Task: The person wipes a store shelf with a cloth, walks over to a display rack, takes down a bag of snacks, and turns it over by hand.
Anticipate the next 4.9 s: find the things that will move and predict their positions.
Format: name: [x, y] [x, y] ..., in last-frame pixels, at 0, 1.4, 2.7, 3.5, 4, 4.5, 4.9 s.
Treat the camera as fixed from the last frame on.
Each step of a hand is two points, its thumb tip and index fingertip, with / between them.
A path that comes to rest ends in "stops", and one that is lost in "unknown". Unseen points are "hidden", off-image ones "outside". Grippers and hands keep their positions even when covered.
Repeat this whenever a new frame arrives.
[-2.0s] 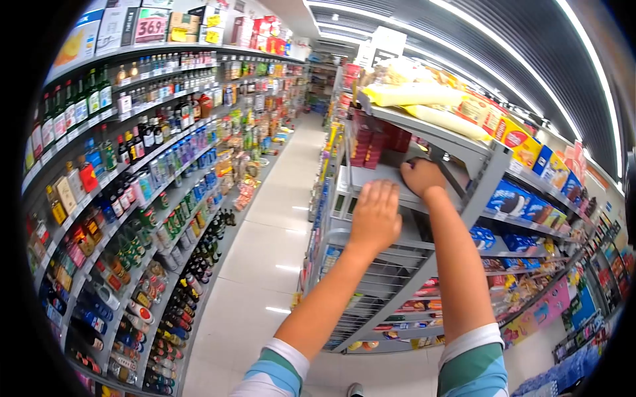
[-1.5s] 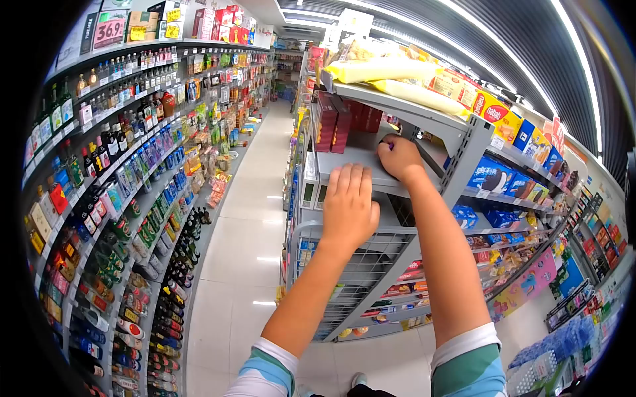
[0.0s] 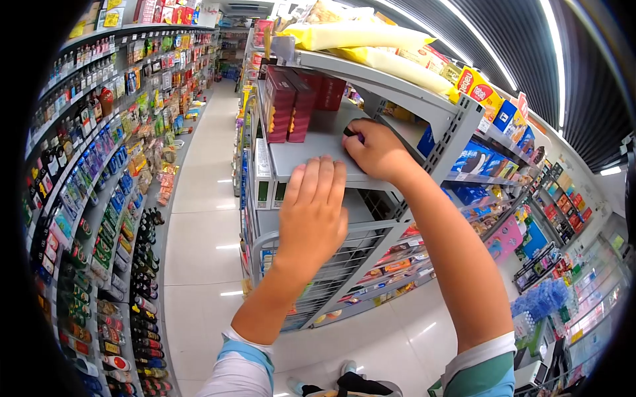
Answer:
purple cloth with black straps: [356, 134] [347, 127] [369, 318] [181, 345] [160, 261] [198, 197] [222, 171]
left hand: [334, 205]/[340, 166] [336, 206]/[352, 163] [348, 202]/[355, 152] [184, 355]/[177, 335] [151, 258]/[152, 252] [189, 191]/[195, 185] [216, 162]/[226, 159]
right hand: [348, 139]/[350, 134] [342, 134]/[345, 133] [366, 316]/[363, 314] [170, 337]/[163, 325] [156, 267]/[165, 244] [197, 204]/[203, 191] [213, 178]/[226, 168]

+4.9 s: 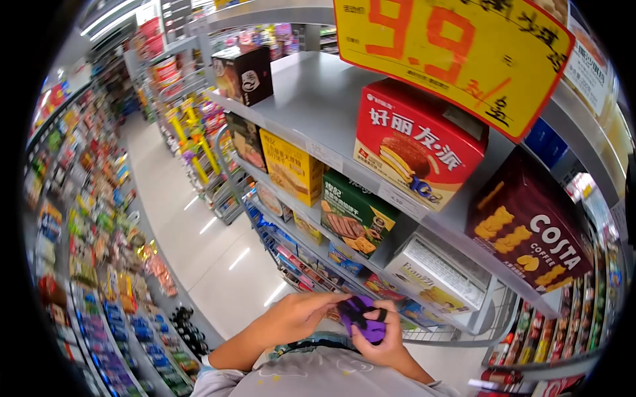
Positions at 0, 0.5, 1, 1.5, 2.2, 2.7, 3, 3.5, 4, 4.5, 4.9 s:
purple cloth with black straps: [362, 318] [334, 288] [519, 360] [551, 319] [487, 359] [446, 213] [447, 179] [399, 216] [301, 292] [288, 301] [280, 300]
left hand: [326, 310]/[341, 297] [291, 178]/[310, 147] [326, 175]/[343, 137] [335, 174]/[337, 148] [338, 151]/[333, 77] [362, 158]/[362, 79] [371, 133]/[368, 81] [340, 154]/[334, 82] [284, 301]/[317, 253] [275, 294]/[289, 280] [272, 279]/[285, 273]
right hand: [350, 331]/[370, 313] [317, 292]/[338, 290] [517, 358]/[532, 378] [549, 326]/[570, 307] [470, 352]/[502, 360] [444, 247]/[456, 181] [437, 215]/[456, 148] [401, 238]/[390, 194] [304, 307]/[298, 282] [284, 315]/[296, 300] [269, 317]/[289, 298]

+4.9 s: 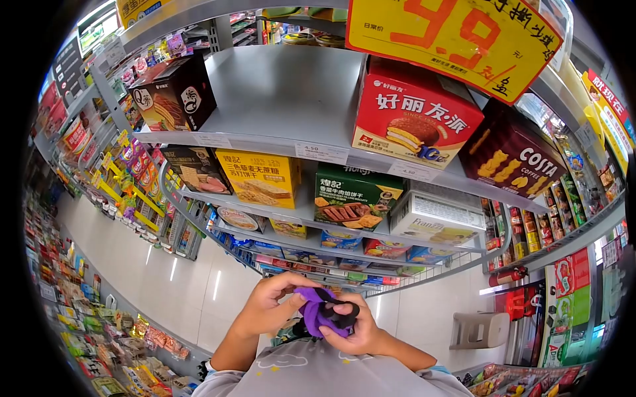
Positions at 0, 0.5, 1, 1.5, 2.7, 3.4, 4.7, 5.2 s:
purple cloth with black straps: [325, 312] [294, 321] [301, 315] [412, 273] [502, 220] [511, 221] [511, 217] [358, 312]
left hand: [307, 297]/[314, 284] [299, 285]/[300, 294] [314, 310]/[319, 295] [317, 260]/[336, 234] [312, 186]/[323, 140] [316, 182]/[324, 141] [311, 175]/[319, 134] [356, 307]/[354, 283]
right hand: [321, 332]/[334, 304] [324, 331]/[327, 315] [332, 309]/[341, 289] [400, 276]/[429, 252] [495, 210]/[518, 211] [508, 212]/[526, 215] [513, 216]/[532, 218] [361, 331]/[378, 293]

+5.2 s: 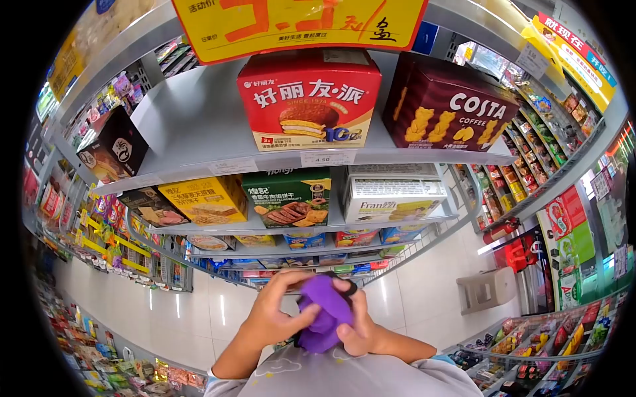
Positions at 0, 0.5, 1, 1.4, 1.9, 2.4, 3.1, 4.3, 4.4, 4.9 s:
purple cloth with black straps: [322, 311] [257, 292] [237, 284] [191, 348] [197, 360] [151, 393] [110, 361] [88, 356] [90, 359] [73, 342]
left hand: [321, 305]/[311, 282] [249, 285]/[242, 283] [206, 297]/[203, 304] [216, 340]/[216, 353] [193, 366]/[194, 364] [144, 396]/[147, 394] [113, 368]/[118, 366] [95, 362]/[98, 363] [96, 362]/[98, 363] [77, 347]/[79, 345]
right hand: [330, 328]/[336, 287] [324, 324]/[304, 314] [313, 332]/[293, 321] [280, 343]/[266, 329] [206, 361]/[203, 351] [160, 393]/[162, 391] [100, 353]/[102, 354] [80, 348]/[83, 356] [81, 349]/[84, 355] unknown

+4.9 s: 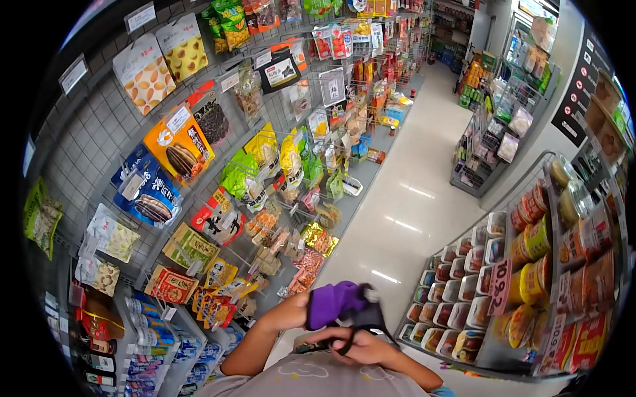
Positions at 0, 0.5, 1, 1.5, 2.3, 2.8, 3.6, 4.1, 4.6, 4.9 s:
purple cloth with black straps: [340, 305] [390, 234] [375, 173] [413, 168] [417, 135] [427, 127] [429, 92] [431, 87] [447, 77] [448, 84]
left hand: [327, 314]/[334, 305] [343, 258]/[350, 263] [350, 159]/[371, 155] [401, 185]/[392, 192] [413, 137]/[407, 141] [426, 118]/[420, 120] [422, 85]/[423, 89] [427, 81]/[426, 82] [445, 73]/[443, 72] [448, 75]/[445, 76]
right hand: [332, 345]/[313, 340] [480, 217]/[447, 192] [397, 215]/[402, 232] [438, 127]/[426, 127] [414, 137]/[401, 137] [419, 137]/[418, 144] [430, 94]/[432, 97] [425, 90]/[424, 94] [444, 75]/[440, 76] [442, 88]/[440, 91]

